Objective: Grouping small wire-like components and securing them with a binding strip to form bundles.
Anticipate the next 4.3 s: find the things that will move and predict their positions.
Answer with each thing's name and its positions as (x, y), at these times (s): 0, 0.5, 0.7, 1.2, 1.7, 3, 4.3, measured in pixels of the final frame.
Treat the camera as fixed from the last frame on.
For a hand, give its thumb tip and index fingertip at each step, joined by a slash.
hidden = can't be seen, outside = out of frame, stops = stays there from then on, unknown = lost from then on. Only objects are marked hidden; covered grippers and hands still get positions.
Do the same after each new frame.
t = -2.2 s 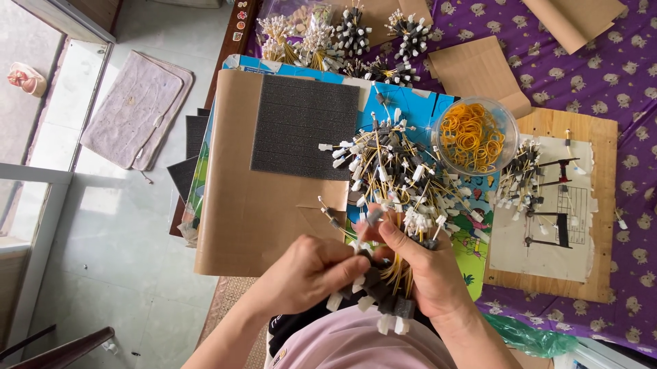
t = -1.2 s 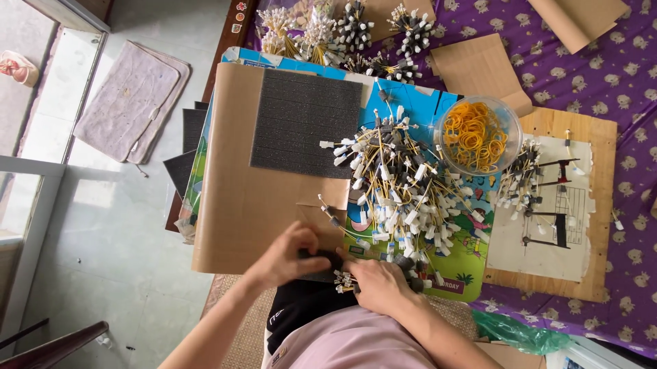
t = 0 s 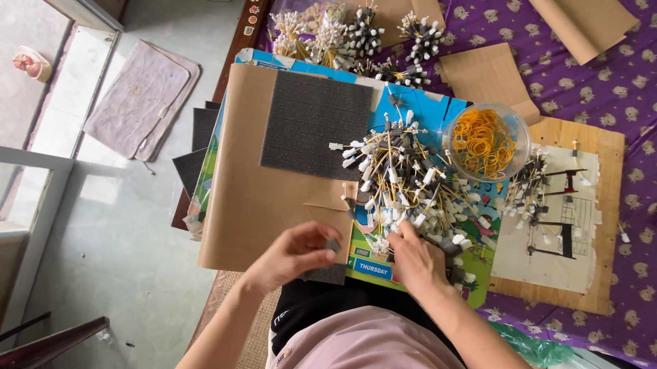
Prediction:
bundle of foam-wrapped wires with white connectors: (423, 251) (429, 278) (442, 274) (416, 278) (416, 282) (432, 291) (430, 295)
dark grey foam strip: (331, 247) (333, 244) (326, 241) (380, 240) (380, 244) (384, 249) (388, 254)
yellow wire with grey sleeve and white connectors: hidden hidden hidden (363, 207) (363, 210) (362, 267) (341, 246)
left hand: (338, 257)/(341, 235) (348, 241)/(355, 225) (340, 234)/(344, 227) (383, 250)/(372, 242) (382, 248)/(371, 244) (380, 238)/(382, 226) (390, 277)/(391, 239)
right hand: (393, 264)/(386, 251) (406, 262)/(403, 252) (430, 249)/(423, 234) (400, 247)/(404, 234) (395, 255)/(403, 239) (399, 257)/(406, 263) (411, 249)/(407, 240)

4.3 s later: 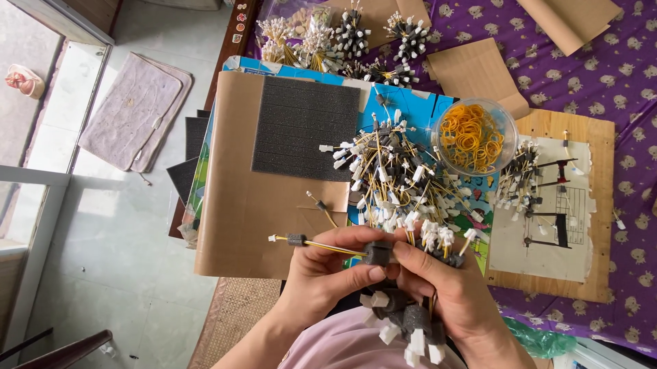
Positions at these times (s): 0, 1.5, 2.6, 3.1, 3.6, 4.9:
bundle of foam-wrapped wires with white connectors: (421, 292) (366, 274) (373, 258) (384, 272) (385, 275) (394, 272)
dark grey foam strip: hidden (319, 272) (301, 242) (344, 243) (345, 236) (354, 233)
yellow wire with grey sleeve and white connectors: (333, 221) (333, 221) (313, 231) hidden (287, 222) (329, 204)
left hand: (378, 275)/(378, 237) (318, 282)/(322, 269) (299, 252)/(301, 232) (343, 251)/(338, 250) (343, 246)/(335, 243) (353, 245)/(346, 257)
right hand: (401, 247)/(397, 238) (355, 273)/(336, 253) (347, 255)/(355, 239) (360, 252)/(365, 239) (356, 249)/(361, 239) (368, 241)/(375, 238)

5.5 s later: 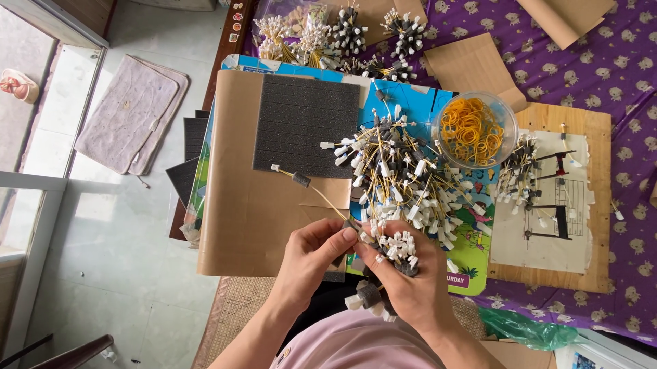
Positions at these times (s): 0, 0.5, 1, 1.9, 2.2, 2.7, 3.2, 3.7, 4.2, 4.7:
bundle of foam-wrapped wires with white connectors: (388, 272) (403, 282) (405, 277) (414, 273) (412, 281) (403, 276) (401, 270) (380, 282) (380, 281) (392, 278)
dark grey foam strip: (351, 228) (349, 238) (351, 237) (365, 236) (365, 241) (374, 263) hidden hidden hidden hidden
dark grey foam strip: (334, 277) (334, 277) (334, 277) (334, 277) (334, 277) (334, 277) (334, 277) (331, 276) (329, 276) (252, 225)
yellow wire with grey sleeve and white connectors: (323, 198) (309, 250) (310, 265) (322, 232) (320, 242) (362, 257) hidden hidden hidden hidden
left hand: (353, 231)/(355, 242) (339, 227)/(349, 216) (339, 238)/(345, 219) (365, 261)/(365, 205) (368, 262)/(366, 224) (374, 276)/(351, 287) (345, 257)/(343, 247) (341, 296)/(338, 279) (330, 302)/(337, 275) (216, 231)/(228, 218)
right hand: (359, 247)/(365, 235) (378, 258)/(385, 238) (372, 250)/(382, 243) (382, 252)/(387, 246) (389, 248)/(401, 232) (386, 233)/(374, 216) (378, 250)/(382, 249) (367, 289)/(341, 267) (368, 287)/(339, 260) (364, 282)/(356, 264)

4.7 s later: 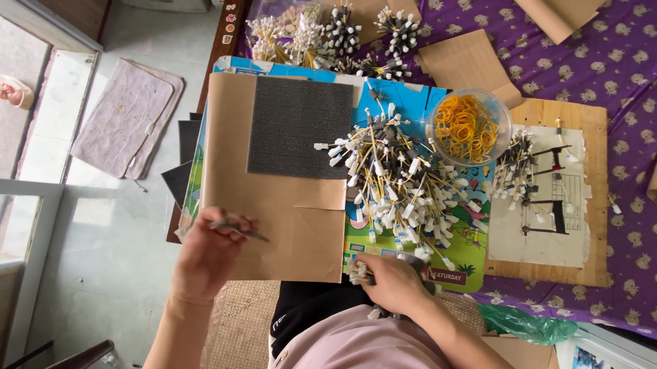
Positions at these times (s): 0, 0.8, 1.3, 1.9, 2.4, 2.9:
bundle of foam-wrapped wires with white connectors: (388, 277) (441, 249) (445, 252) (467, 273) (440, 281) (439, 287)
dark grey foam strip: (238, 230) (351, 255) (367, 263) (405, 271) (401, 241) (408, 239)
yellow wire with grey sleeve and white connectors: hidden hidden hidden (415, 235) (373, 205) (371, 207)
left hand: (208, 236)/(221, 222) (340, 265)/(350, 238) (358, 272)/(369, 246) (390, 283)/(404, 263) (390, 254)/(384, 227) (394, 249)/(374, 228)
right hand: (360, 282)/(352, 264) (417, 228)/(432, 216) (420, 237)/(426, 221) (442, 252)/(443, 253) (418, 246)/(417, 230) (413, 258)/(414, 244)

